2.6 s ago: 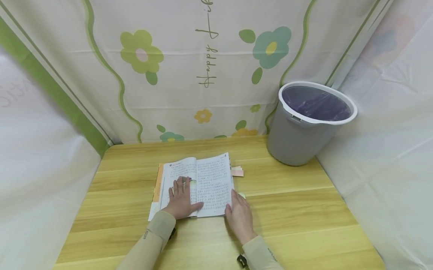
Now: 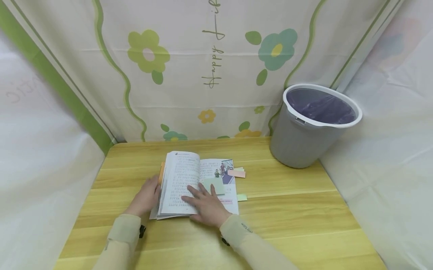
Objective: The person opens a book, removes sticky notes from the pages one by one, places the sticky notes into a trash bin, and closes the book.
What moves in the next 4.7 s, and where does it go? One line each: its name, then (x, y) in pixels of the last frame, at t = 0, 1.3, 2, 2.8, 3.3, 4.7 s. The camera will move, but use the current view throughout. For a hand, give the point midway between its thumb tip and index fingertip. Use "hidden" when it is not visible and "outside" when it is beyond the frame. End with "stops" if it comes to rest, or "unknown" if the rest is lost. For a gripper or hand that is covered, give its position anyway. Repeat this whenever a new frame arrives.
left hand: (158, 181) (186, 179) (194, 184) (193, 185) (199, 186) (201, 192)
right hand: (184, 210) (206, 200) (212, 197) stops

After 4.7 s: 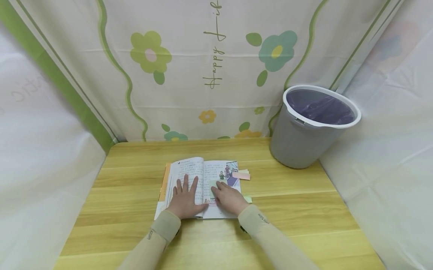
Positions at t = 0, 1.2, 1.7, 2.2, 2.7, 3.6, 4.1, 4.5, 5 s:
green square sticky note: (216, 187) (219, 184) (218, 185) (222, 181) (228, 175) (255, 150) (288, 123) (319, 103) (330, 98)
right hand: (213, 195) (217, 191) (220, 188) (225, 183) (232, 177) (263, 152) (299, 124) (331, 103) (341, 96)

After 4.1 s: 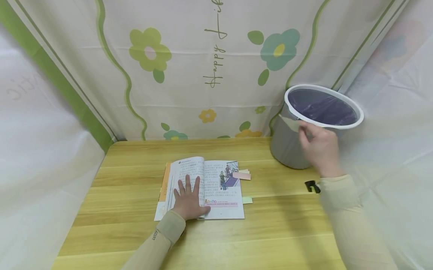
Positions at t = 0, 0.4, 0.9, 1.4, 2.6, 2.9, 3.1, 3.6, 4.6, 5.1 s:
green square sticky note: (291, 124) (323, 104) (333, 98) (324, 106) hidden hidden hidden hidden hidden hidden
right hand: (301, 125) (334, 104) (344, 97) (335, 105) (330, 100) (319, 101) (305, 109) (275, 137) (241, 182) (236, 178)

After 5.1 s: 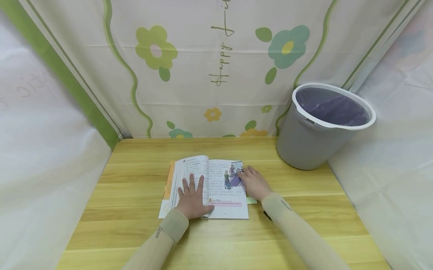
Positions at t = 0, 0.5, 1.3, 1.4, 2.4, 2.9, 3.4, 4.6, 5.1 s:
narrow pink sticky note: hidden hidden hidden hidden (247, 170) (254, 152) (269, 127) (329, 102) (325, 119)
right hand: (241, 178) (241, 176) (242, 177) (242, 177) (248, 170) (254, 154) (277, 128) (337, 103) (336, 110)

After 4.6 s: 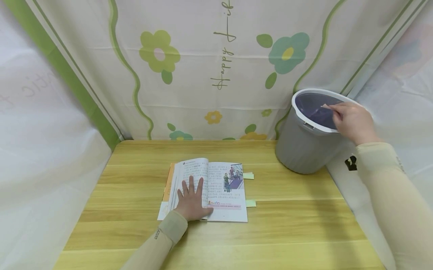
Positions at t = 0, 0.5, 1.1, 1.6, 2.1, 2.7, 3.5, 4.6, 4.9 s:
narrow pink sticky note: (327, 107) (324, 123) hidden hidden hidden hidden hidden hidden hidden
right hand: (335, 108) (334, 115) (341, 109) (323, 124) (278, 171) (256, 201) (245, 213) (245, 204) (233, 202)

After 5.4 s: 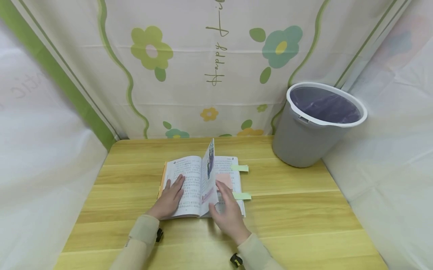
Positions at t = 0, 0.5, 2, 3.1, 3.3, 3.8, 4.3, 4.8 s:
left hand: (182, 185) (178, 183) (181, 185) (197, 188) (206, 193) (208, 194) unknown
right hand: (212, 194) (198, 200) (188, 211) (207, 206) (216, 204) (224, 188) (219, 189) (213, 188)

